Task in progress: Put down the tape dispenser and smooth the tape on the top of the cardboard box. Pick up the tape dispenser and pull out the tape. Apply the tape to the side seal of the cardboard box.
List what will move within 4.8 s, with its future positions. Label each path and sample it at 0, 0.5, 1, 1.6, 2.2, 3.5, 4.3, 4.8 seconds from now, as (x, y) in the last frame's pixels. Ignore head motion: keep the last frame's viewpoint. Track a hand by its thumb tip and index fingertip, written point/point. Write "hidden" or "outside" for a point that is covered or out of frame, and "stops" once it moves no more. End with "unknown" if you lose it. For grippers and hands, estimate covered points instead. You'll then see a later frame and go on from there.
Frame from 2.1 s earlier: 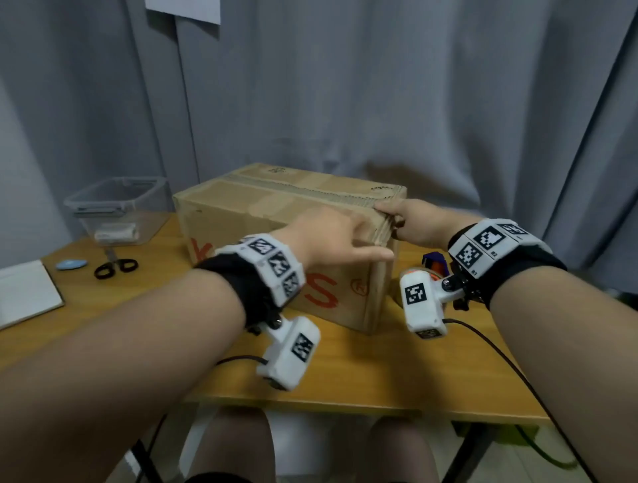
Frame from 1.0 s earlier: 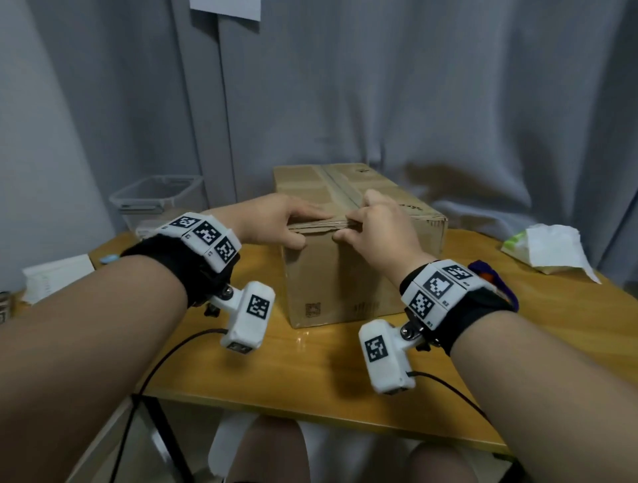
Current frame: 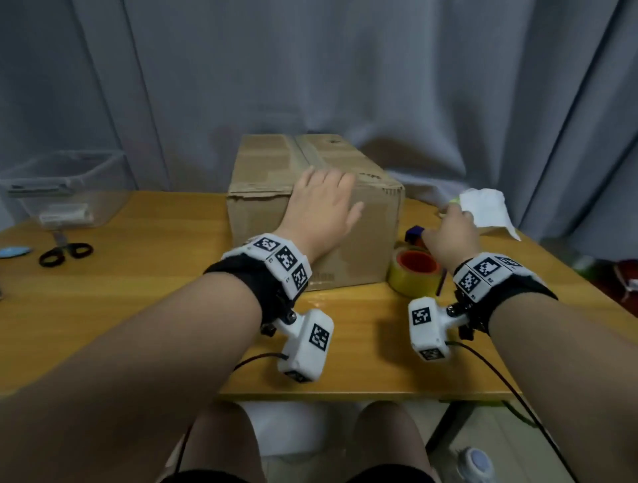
blue and orange tape dispenser: (417, 262) (441, 218) (414, 124) (335, 97) (291, 106) (316, 156) (310, 162) (311, 163)
left hand: (363, 200)/(354, 178) (366, 193)/(352, 186) (322, 49)/(366, 136) (296, 67)/(303, 95) (233, 128)/(231, 136) (214, 177)/(179, 205) (231, 207)/(222, 234) (235, 203)/(229, 242)
right hand: (427, 231)/(442, 211) (450, 232)/(464, 224) (414, 157)/(421, 108) (355, 144)/(359, 89) (322, 119)/(265, 69) (332, 148)/(286, 128) (318, 159)/(284, 135) (317, 163)/(285, 135)

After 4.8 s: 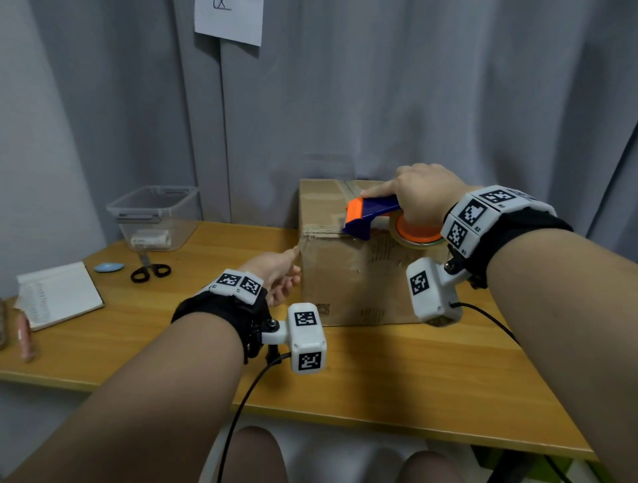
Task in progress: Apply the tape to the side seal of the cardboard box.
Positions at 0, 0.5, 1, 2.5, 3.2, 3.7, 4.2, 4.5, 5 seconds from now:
brown KANS cardboard box: (367, 252) (367, 252) (367, 252) (367, 252) (345, 251) stops
blue and orange tape dispenser: (392, 216) (393, 216) (395, 214) (401, 214) (365, 213) (358, 208) (368, 212) (369, 212) (398, 210)
left hand: (306, 240)/(299, 273) (286, 223)/(284, 251) (279, 206)/(309, 204) (317, 237)/(321, 219) (298, 235)/(305, 215) (298, 236)/(301, 224) (302, 231)/(299, 214) (302, 230)/(297, 214) (307, 230)/(313, 207)
right hand: (381, 211)/(354, 187) (379, 212)/(356, 186) (376, 215)/(357, 188) (398, 203)/(364, 181) (350, 206)/(330, 178) (350, 196)/(318, 176) (354, 207)/(329, 180) (362, 205)/(332, 180) (401, 197)/(360, 181)

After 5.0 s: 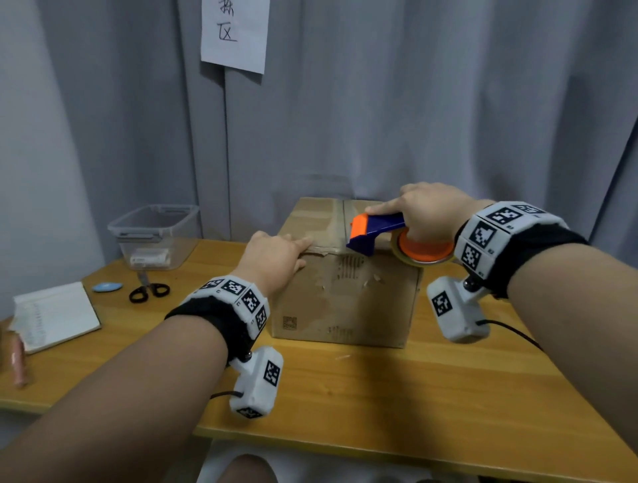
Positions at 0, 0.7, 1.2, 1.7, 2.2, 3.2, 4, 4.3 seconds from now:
brown KANS cardboard box: (344, 271) (343, 272) (315, 273) (322, 274) stops
blue and orange tape dispenser: (399, 234) (391, 239) (345, 223) (401, 237) (403, 250) (450, 255) (461, 259) (470, 260)
left hand: (308, 252)/(314, 230) (330, 255)/(331, 242) (295, 252)/(295, 240) (308, 255)/(299, 245) (330, 259)/(333, 245) (341, 263)/(339, 247) (386, 270)/(380, 250) (386, 271)/(377, 249)
right hand: (401, 221)/(360, 205) (392, 231)/(355, 219) (337, 216)/(310, 201) (394, 225)/(359, 208) (404, 237)/(363, 216) (448, 249)/(414, 214) (453, 247)/(414, 220) (461, 249)/(424, 217)

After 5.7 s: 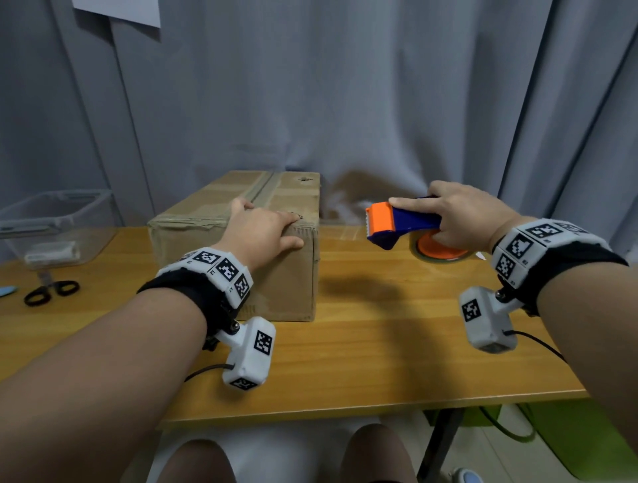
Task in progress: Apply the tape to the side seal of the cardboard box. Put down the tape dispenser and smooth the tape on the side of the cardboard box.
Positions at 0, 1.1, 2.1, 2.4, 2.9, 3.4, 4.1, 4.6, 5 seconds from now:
blue and orange tape dispenser: (417, 226) (402, 269) (389, 298) (343, 308) stops
left hand: (306, 235)/(298, 214) (325, 247)/(290, 226) (329, 252)/(344, 249) (286, 236)/(306, 208) (187, 241)/(187, 208) (200, 205)/(218, 214) (217, 231)/(230, 214) (201, 222)/(217, 211) (215, 227)/(218, 218)
right hand: (425, 227)/(389, 195) (407, 255)/(383, 246) (383, 266)/(397, 247) (329, 192)/(330, 173) (234, 236)/(232, 215) (241, 237)/(242, 238) (225, 243)/(228, 231) (218, 232)/(246, 217) (248, 259)/(242, 211)

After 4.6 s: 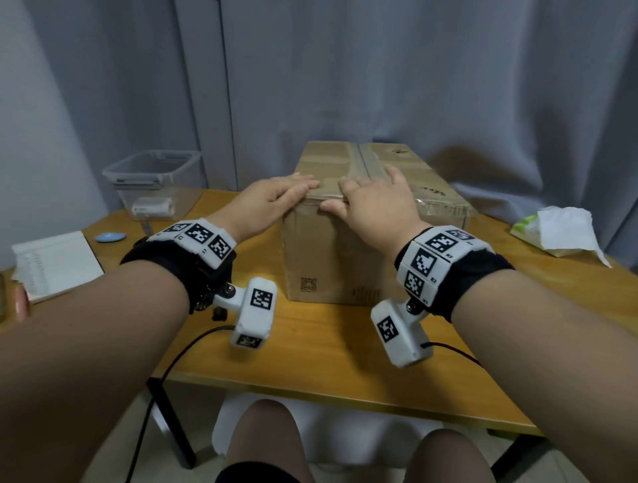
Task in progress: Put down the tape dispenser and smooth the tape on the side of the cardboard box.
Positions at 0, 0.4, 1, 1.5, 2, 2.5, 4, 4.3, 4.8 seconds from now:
left hand: (305, 189)/(319, 178) (320, 195)/(318, 186) (380, 181)/(357, 201) (390, 213)/(373, 188) (417, 221)/(377, 191) (400, 185)/(374, 187) (420, 210)/(412, 187) (430, 187)/(399, 200) (419, 205)/(397, 197)
right hand: (322, 201)/(346, 188) (349, 234)/(346, 180) (398, 204)/(398, 209) (439, 205)/(419, 191) (439, 201)/(442, 184) (386, 231)/(397, 188) (437, 233)/(433, 225) (457, 232)/(447, 201) (444, 217)/(430, 211)

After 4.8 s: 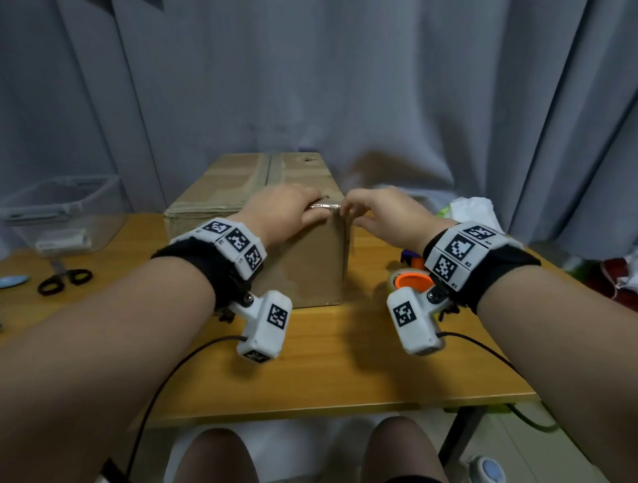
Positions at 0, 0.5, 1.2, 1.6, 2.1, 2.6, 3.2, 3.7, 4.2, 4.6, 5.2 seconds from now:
brown KANS cardboard box: (263, 227) (263, 227) (263, 227) (263, 227) (263, 227) (262, 235) (270, 234) (243, 237) (252, 226) (252, 223) (268, 232)
left hand: (331, 211)/(314, 204) (322, 212)/(299, 199) (322, 212)/(301, 199) (322, 202)/(307, 202) (236, 208)/(226, 190) (202, 208)/(202, 195) (226, 237)/(233, 190) (318, 244)/(287, 223) (184, 185)/(161, 174) (153, 188)/(149, 195) (188, 244)/(205, 192)
right hand: (354, 220)/(342, 215) (338, 219)/(347, 203) (334, 243)/(336, 183) (324, 207)/(316, 192) (327, 205)/(321, 193) (340, 198)/(338, 186) (310, 194)/(303, 184) (306, 179)/(302, 190) (332, 170)/(346, 198) (245, 209)/(268, 192) (288, 191)/(306, 188)

